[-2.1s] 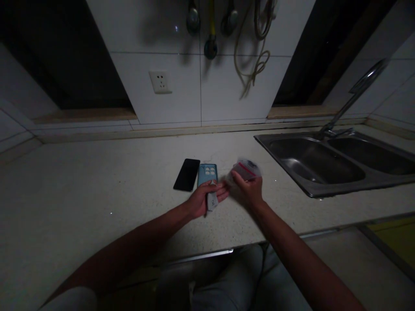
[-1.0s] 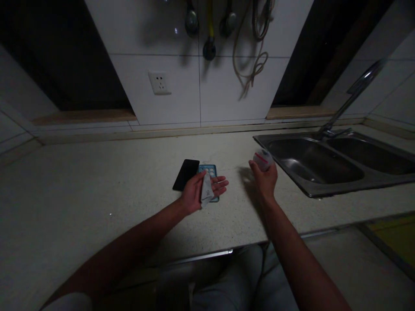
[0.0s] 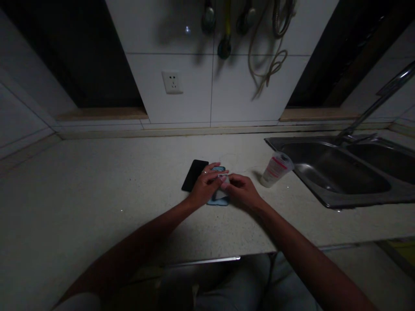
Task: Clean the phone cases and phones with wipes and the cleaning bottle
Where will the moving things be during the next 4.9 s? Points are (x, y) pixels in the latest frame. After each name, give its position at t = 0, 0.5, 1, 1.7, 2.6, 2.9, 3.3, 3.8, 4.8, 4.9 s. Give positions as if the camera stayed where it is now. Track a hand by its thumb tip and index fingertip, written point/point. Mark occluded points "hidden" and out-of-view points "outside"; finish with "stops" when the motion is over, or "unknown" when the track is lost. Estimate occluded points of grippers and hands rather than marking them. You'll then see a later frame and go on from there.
small white wipe: (222, 186) (226, 162) (228, 169) (236, 168) (214, 171) (215, 178) (217, 205) (226, 174) (212, 198) (217, 201)
light blue cartoon phone case: (219, 189) (219, 189) (214, 192) (218, 189) (223, 202) (220, 197) (216, 190) (221, 194) (218, 188) (218, 189)
left hand: (225, 177)/(230, 177) (214, 183)/(207, 182) (211, 184)/(208, 187) (210, 185)/(220, 176) (207, 168)/(233, 183) unknown
right hand: (222, 185)/(221, 183) (232, 159)/(230, 164) (230, 162)/(236, 173) (240, 158)/(242, 162) (217, 180)/(208, 177) (215, 192)/(208, 192) (225, 221)/(215, 221) (232, 184)/(226, 180) (212, 213)/(207, 215) (216, 215)/(213, 219)

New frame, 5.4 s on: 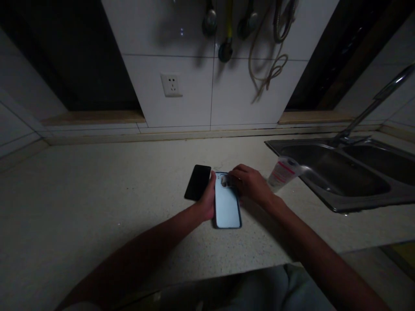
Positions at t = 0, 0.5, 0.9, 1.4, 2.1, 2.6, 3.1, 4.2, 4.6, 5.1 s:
small white wipe: (230, 180) (227, 199) (223, 218) (230, 183) (246, 176) (241, 172) hidden (226, 232) (224, 210) (223, 188)
light blue cartoon phone case: (227, 201) (226, 204) (225, 198) (226, 201) (227, 200) (228, 200) (230, 206) (235, 205) (235, 208) (233, 209)
right hand: (231, 178)/(227, 180) (218, 187)/(211, 187) (229, 228)/(219, 234) (239, 181)/(235, 181) (248, 167)/(247, 169) (245, 167)/(243, 164) (225, 186)/(216, 173) (247, 250)/(223, 239) (249, 209)/(233, 199) (237, 209)/(219, 197)

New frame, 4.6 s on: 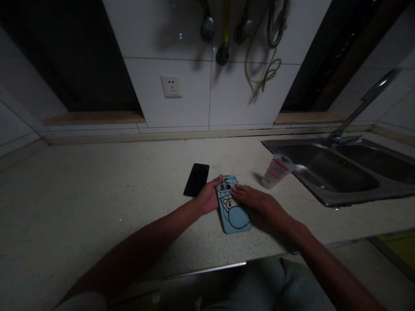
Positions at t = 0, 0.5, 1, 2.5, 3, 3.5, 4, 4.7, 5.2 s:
small white wipe: (222, 205) (221, 185) (236, 214) (238, 188) (240, 186) (238, 198) (229, 185) (222, 177) (234, 181)
light blue cartoon phone case: (233, 204) (230, 205) (232, 202) (232, 208) (228, 205) (224, 203) (223, 192) stops
left hand: (224, 177)/(232, 178) (221, 175)/(229, 176) (219, 175)/(234, 180) (224, 177)/(231, 180) (220, 175)/(234, 180) (221, 174)/(233, 182) (227, 176)/(235, 178) (217, 170)/(231, 179) (218, 171)/(231, 177)
right hand: (245, 204)/(230, 194) (235, 204)/(217, 193) (244, 246)/(230, 234) (239, 183)/(235, 183) (237, 179)/(238, 180) (234, 190)/(238, 188) (230, 174)/(232, 174) (225, 182)/(222, 183) (239, 172)/(239, 170)

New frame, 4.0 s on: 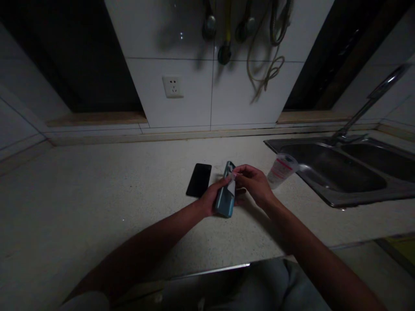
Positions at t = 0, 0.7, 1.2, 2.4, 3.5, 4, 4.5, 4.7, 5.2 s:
small white wipe: (231, 185) (224, 177) (237, 181) (241, 175) (237, 179) (237, 180) (238, 179) (242, 175) (242, 172)
light blue cartoon phone case: (226, 192) (226, 191) (228, 190) (241, 191) stops
white phone with black screen: (199, 180) (199, 180) (199, 180) (199, 180) (202, 179) (199, 179) (202, 175) (210, 179) (219, 186)
left hand: (230, 176)/(238, 178) (219, 170)/(233, 179) (220, 170)/(234, 177) (221, 172)/(218, 169) (212, 180)/(201, 173) (208, 180)/(199, 171) (211, 170)/(210, 169) (210, 171)/(219, 171) (207, 167)/(229, 176)
right hand: (232, 174)/(234, 174) (228, 182)/(224, 183) (241, 172)/(241, 170) (238, 173)/(236, 174) (236, 176)/(234, 175) (237, 177)/(234, 176) (237, 175)/(234, 174) (240, 171)/(236, 172) (241, 171)/(243, 162)

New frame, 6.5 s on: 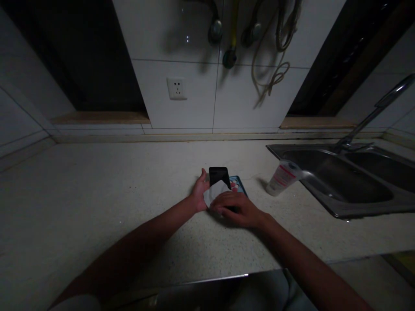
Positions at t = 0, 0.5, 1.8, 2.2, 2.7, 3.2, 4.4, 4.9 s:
small white wipe: (216, 194) (219, 174) (215, 192) (224, 192) (224, 191) (224, 178) (218, 172) (219, 170)
white phone with black screen: (219, 185) (222, 194) (219, 185) (217, 185) (217, 184) (221, 190) (216, 195) (213, 192)
left hand: (205, 170)/(228, 177) (210, 169)/(232, 177) (205, 169)/(224, 179) (204, 169)/(227, 177) (206, 169)/(228, 175) (212, 172)/(229, 174) (205, 168)/(223, 179) (217, 174)/(226, 180)
right hand: (218, 210)/(209, 213) (219, 193)/(214, 175) (209, 212)/(203, 209) (222, 208)/(214, 201) (226, 205)/(219, 195) (227, 188)/(222, 175) (216, 187)/(204, 187) (223, 174)/(214, 171)

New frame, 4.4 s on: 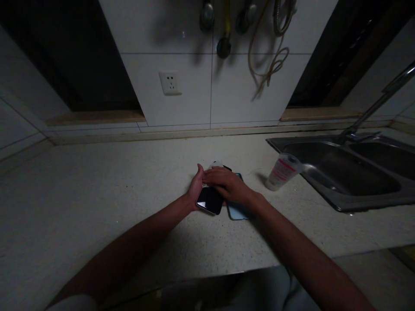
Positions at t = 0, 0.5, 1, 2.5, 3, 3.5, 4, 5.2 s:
small white wipe: (214, 168) (215, 167) (220, 169) (211, 181) (213, 176) (210, 183) (212, 189) (215, 183)
white phone with black screen: (213, 192) (209, 189) (207, 181) (213, 179) (214, 182) (211, 178) stops
left hand: (202, 164)/(220, 176) (213, 170)/(222, 177) (211, 171)/(214, 171) (196, 162)/(218, 166) (199, 163)/(219, 163) (195, 163)/(218, 164) (194, 163)/(216, 163) (198, 162)/(218, 165)
right hand: (212, 184)/(200, 184) (219, 171)/(210, 168) (223, 168)/(214, 164) (208, 201)/(199, 202) (214, 185)/(205, 181) (207, 204)/(199, 206) (214, 199)/(209, 197) (219, 186)/(216, 186)

